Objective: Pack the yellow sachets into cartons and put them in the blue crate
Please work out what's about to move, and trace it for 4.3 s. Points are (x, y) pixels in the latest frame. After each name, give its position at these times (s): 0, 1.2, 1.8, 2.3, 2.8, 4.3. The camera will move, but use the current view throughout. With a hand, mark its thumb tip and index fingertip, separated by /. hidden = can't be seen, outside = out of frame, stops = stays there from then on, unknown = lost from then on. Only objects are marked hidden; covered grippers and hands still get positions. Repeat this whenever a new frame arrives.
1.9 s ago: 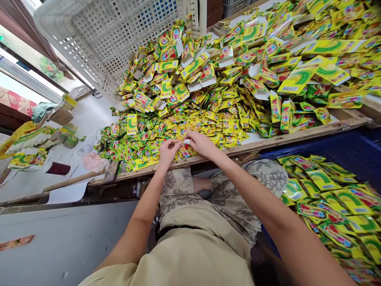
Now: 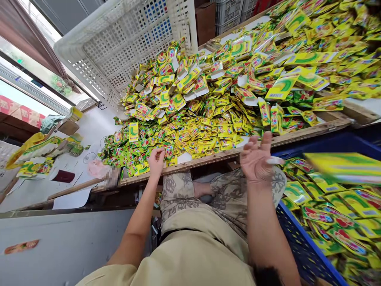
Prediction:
yellow-green carton: (133, 132) (133, 132) (133, 132) (133, 132) (129, 121) (173, 155)
bunch of yellow sachets: hidden (174, 153) (179, 153) (182, 163) (195, 155) (195, 150)
left hand: (163, 151)/(164, 150) (168, 148)/(171, 145) (183, 154)/(179, 146) (185, 172)/(182, 150) (139, 127)/(129, 124) (181, 163)/(166, 148)
right hand: (255, 148)/(252, 135) (176, 153)/(178, 150) (180, 159)/(186, 159) (186, 162)/(185, 162) (196, 152)/(195, 151) (199, 148)/(197, 144)

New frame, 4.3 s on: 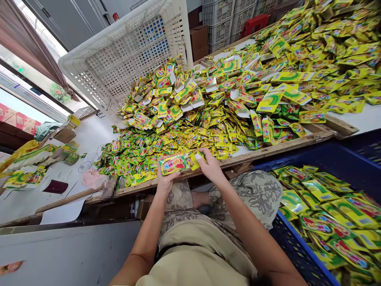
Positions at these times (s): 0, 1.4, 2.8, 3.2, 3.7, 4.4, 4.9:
yellow-green carton: (172, 164) (187, 173) (186, 200) (186, 196) (182, 174) (177, 161) (178, 162)
bunch of yellow sachets: (194, 160) (194, 162) (185, 184) hidden hidden hidden hidden
left hand: (181, 173)/(165, 157) (184, 170)/(180, 168) (194, 193)/(193, 190) (196, 192)/(194, 187) (188, 179)/(184, 174) (185, 166)/(180, 157) (175, 158)/(181, 156)
right hand: (198, 158)/(196, 154) (193, 161)/(193, 163) (192, 180)/(179, 181) (192, 184)/(184, 188) (189, 171)/(183, 172) (185, 155)/(183, 153) (179, 159)/(182, 155)

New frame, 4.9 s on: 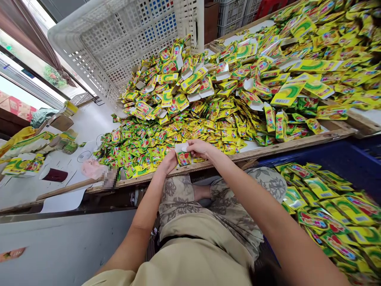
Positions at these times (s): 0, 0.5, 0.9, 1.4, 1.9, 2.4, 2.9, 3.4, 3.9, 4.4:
yellow-green carton: (183, 156) (180, 155) (183, 155) (185, 154) (185, 157) (245, 143) hidden hidden hidden hidden
left hand: (179, 151)/(185, 149) (180, 154)/(179, 151) (184, 158)/(183, 152) (182, 151)/(183, 149) (182, 158)/(183, 157) (168, 152)/(167, 148) (173, 152)/(167, 142) (168, 147)/(167, 148) (183, 152)/(178, 145) (182, 150)/(184, 148)
right hand: (183, 152)/(187, 148) (186, 153)/(186, 152) (188, 154)/(186, 153) (189, 150)/(187, 152) (191, 155)/(186, 155) (248, 145)/(242, 135) (189, 151)/(183, 146) (185, 153)/(184, 149) (184, 154)/(185, 150) (184, 152)/(182, 148)

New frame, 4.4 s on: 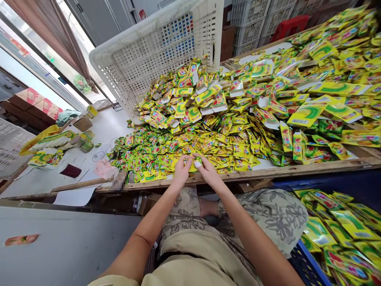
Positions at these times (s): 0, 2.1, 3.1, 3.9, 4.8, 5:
bunch of yellow sachets: (192, 163) (231, 115) (217, 159) (199, 156) (191, 157) hidden
yellow-green carton: hidden (197, 148) (196, 162) (197, 166) (193, 166) (192, 164)
left hand: (192, 160)/(193, 159) (165, 137)/(164, 131) (199, 168)/(197, 162) (202, 170)/(202, 166) (198, 167)/(196, 162) (197, 167)/(195, 160)
right hand: (194, 163)/(191, 158) (231, 111)/(230, 110) (220, 158)/(220, 152) (210, 160)/(202, 159) (198, 159)/(192, 161) (197, 163)/(190, 163)

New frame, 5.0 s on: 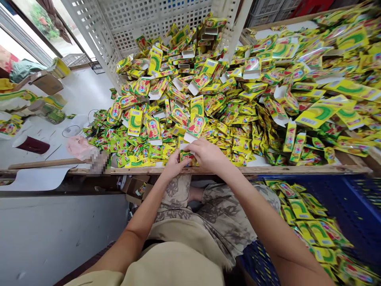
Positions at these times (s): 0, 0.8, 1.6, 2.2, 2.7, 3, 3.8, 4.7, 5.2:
yellow-green carton: (187, 155) (188, 155) (186, 155) (189, 156) (193, 158) (192, 160) (337, 197) hidden hidden
left hand: (193, 159)/(190, 150) (185, 151)/(191, 150) (189, 155)/(188, 152) (188, 151)/(188, 151) (191, 159)/(192, 157) (189, 162)/(190, 160) (176, 156)/(176, 151) (155, 149)/(151, 144) (175, 156)/(177, 154)
right hand: (193, 154)/(185, 153) (189, 152)/(191, 150) (192, 155)/(192, 154) (193, 151)/(192, 152) (198, 158)/(194, 155) (198, 160)/(190, 155) (267, 167)/(265, 150) (188, 159)/(189, 160) (184, 163)/(190, 163)

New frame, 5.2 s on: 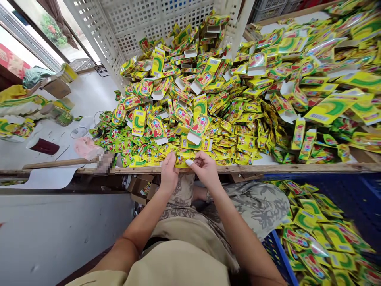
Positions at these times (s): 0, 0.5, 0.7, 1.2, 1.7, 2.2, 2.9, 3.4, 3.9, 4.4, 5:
bunch of yellow sachets: (183, 160) (188, 159) (189, 162) (196, 162) (191, 161) (202, 163) (224, 160) (203, 160) (193, 141) (191, 139) (190, 140)
yellow-green carton: (199, 129) (199, 129) (199, 129) (199, 129) (199, 129) (199, 129) (203, 151) (195, 143) (195, 155) stops
left hand: (178, 154)/(180, 153) (189, 158)/(186, 155) (190, 159)/(190, 162) (192, 162)/(189, 155) (189, 157)/(185, 155) (199, 160)/(197, 156) (198, 142)/(206, 145) (194, 154)/(190, 147) (195, 160)/(196, 154) (195, 158)/(196, 154) (195, 157)/(193, 153)
right hand: (187, 161)/(193, 162) (188, 162)/(191, 154) (193, 161)/(193, 159) (204, 159)/(205, 160) (200, 164)/(201, 164) (201, 164)/(200, 158) (221, 162)/(217, 154) (207, 158)/(202, 153) (205, 147)/(200, 143) (203, 147)/(198, 145) (199, 145)/(198, 145)

